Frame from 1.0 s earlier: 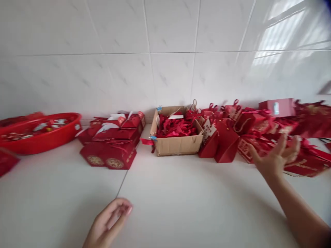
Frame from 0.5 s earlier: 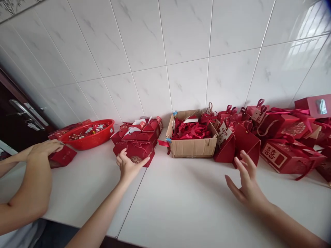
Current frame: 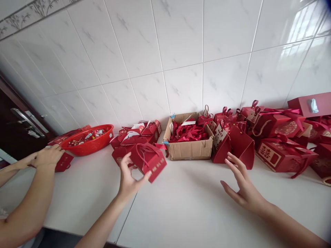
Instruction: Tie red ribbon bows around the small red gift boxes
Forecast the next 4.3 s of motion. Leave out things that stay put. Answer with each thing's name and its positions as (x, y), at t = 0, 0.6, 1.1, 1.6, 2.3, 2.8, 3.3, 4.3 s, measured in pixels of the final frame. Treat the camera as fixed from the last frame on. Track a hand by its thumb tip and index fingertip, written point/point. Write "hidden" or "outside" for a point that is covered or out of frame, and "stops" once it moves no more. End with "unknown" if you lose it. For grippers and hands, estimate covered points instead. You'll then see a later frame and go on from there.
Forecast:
small red gift box with rope handles: (149, 162) (188, 178) (191, 179) (191, 178) (190, 178) (191, 179) (189, 176) (187, 173)
long red satin ribbon: hidden hidden hidden hidden (203, 115) (223, 128) (250, 144) (228, 169)
left hand: (148, 171)/(131, 154) (183, 197)/(180, 162) (175, 166)/(181, 163) (176, 171)/(184, 172) (175, 172)/(182, 169) (176, 172)/(179, 171) (169, 156)/(170, 157) (185, 168)/(182, 158)
right hand: (224, 180)/(224, 160) (221, 176)/(213, 166) (208, 125)/(209, 131) (192, 136)/(190, 140) (220, 118)/(213, 113) unknown

